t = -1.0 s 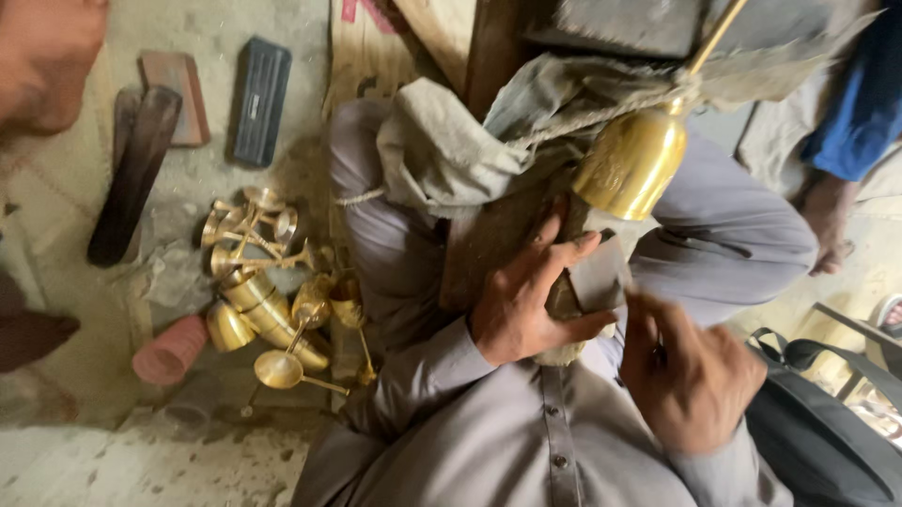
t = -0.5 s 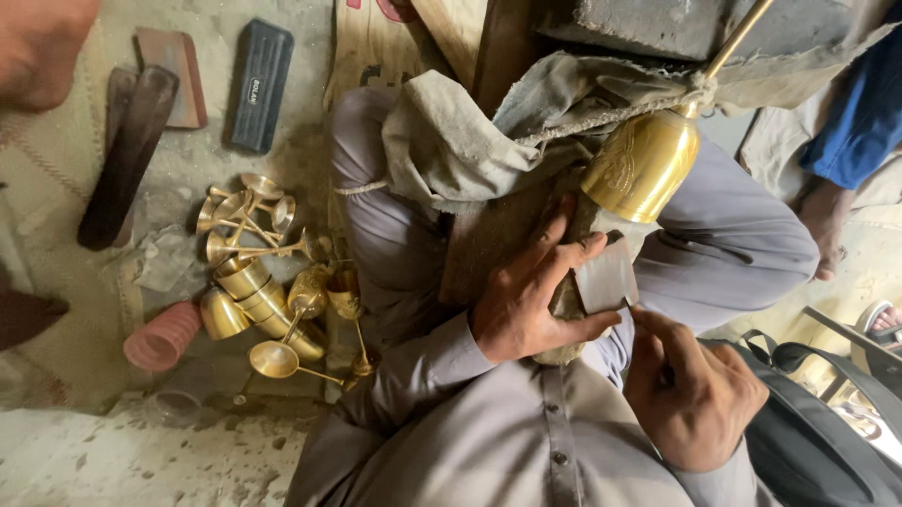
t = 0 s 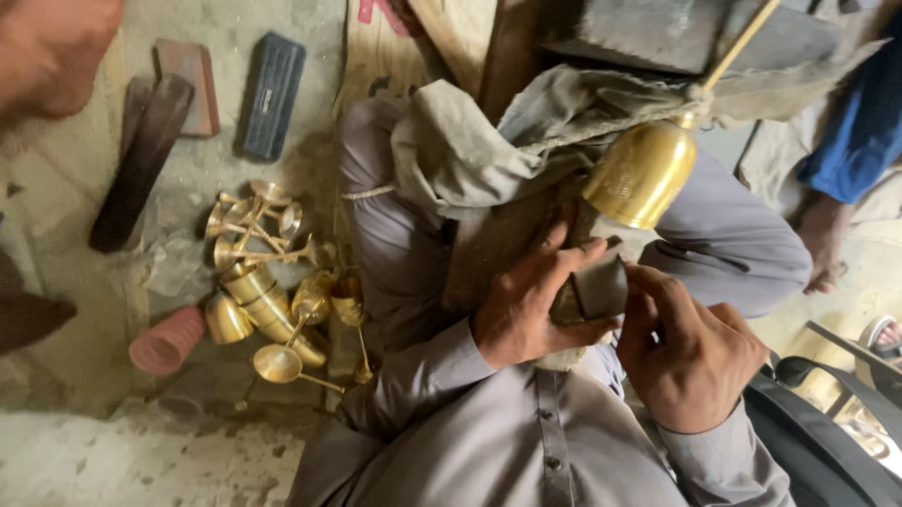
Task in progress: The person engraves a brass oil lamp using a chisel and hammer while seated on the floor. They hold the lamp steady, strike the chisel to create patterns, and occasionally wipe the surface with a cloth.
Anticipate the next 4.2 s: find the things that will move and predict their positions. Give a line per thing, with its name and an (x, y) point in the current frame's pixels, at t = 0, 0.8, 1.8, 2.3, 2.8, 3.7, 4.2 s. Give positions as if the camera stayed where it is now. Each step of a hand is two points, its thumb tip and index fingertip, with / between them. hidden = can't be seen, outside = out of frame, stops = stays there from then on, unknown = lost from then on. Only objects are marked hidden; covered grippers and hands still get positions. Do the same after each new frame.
thin metal engraving chisel: (643, 307) (634, 341) (640, 348) (639, 307) (643, 343) (648, 330) (652, 313)
right hand: (640, 291)/(636, 275) (639, 334)/(641, 311) (644, 309)/(637, 284) (634, 314)/(631, 287) (640, 306)/(637, 282) (644, 305)/(642, 286) (646, 301)/(641, 284)

